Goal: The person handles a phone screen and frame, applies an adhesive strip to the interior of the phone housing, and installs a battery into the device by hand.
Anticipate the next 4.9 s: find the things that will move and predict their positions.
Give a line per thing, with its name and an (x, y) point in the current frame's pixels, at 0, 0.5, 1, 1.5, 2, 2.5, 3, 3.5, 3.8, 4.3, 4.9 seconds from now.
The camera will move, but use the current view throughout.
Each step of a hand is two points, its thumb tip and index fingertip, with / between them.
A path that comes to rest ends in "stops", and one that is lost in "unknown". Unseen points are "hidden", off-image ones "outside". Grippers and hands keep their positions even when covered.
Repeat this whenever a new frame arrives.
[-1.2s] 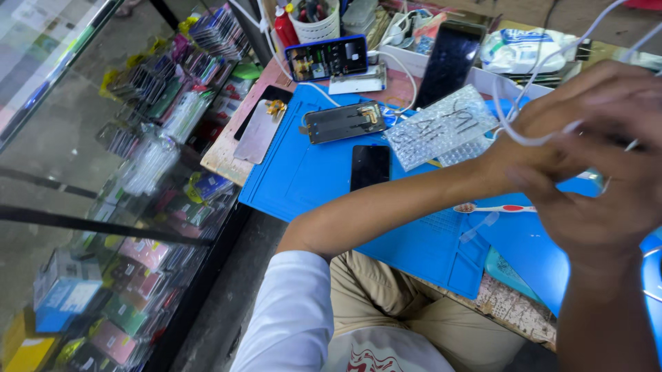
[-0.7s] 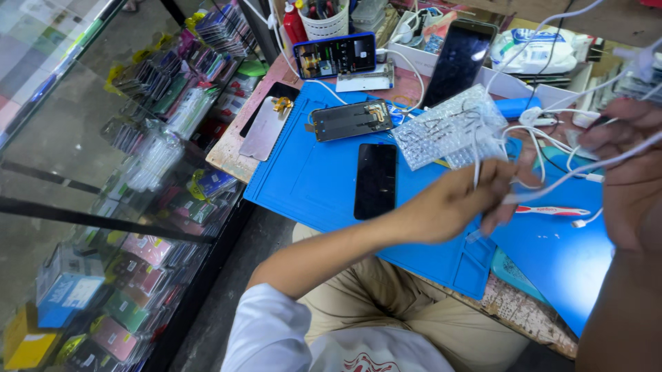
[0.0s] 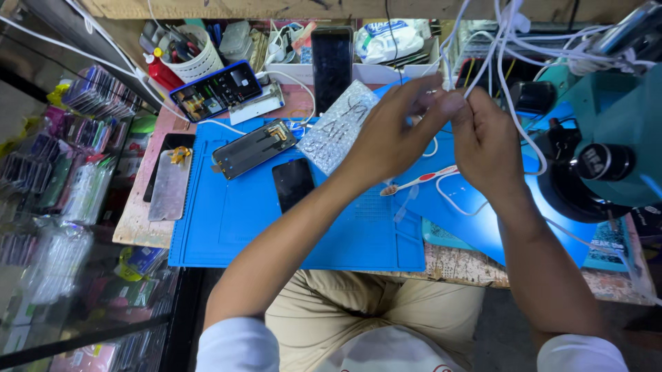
black smartphone: (294, 184) (294, 184) (294, 184) (293, 207) (294, 200) (241, 209) (254, 196) (250, 181) (254, 197) (255, 198) (249, 197)
white charging cable: (449, 83) (474, 72) (448, 137) (411, 146) (419, 128) (369, 169) (334, 201) (347, 179) (354, 166) (351, 171) (365, 162)
bubble wrap packaging with handwriting: (337, 127) (337, 127) (337, 127) (337, 127) (353, 121) stops
left hand: (448, 110)/(436, 85) (488, 21)/(486, 37) (447, 167)/(440, 170) (315, 218)/(268, 209) (300, 218)/(266, 192) (243, 225)/(245, 207) (273, 212)/(261, 196) (262, 203)/(269, 198) (267, 208)/(273, 201) (266, 206)/(272, 200) (282, 206)/(275, 199)
right hand: (458, 98)/(444, 103) (466, 95)/(463, 96) (466, 141)/(451, 129) (346, 188)/(343, 151) (367, 157)/(370, 129) (294, 196)/(297, 184) (288, 221)/(285, 213) (268, 223)/(267, 213) (297, 208)/(299, 196) (298, 216)/(301, 204) (310, 215)/(307, 201)

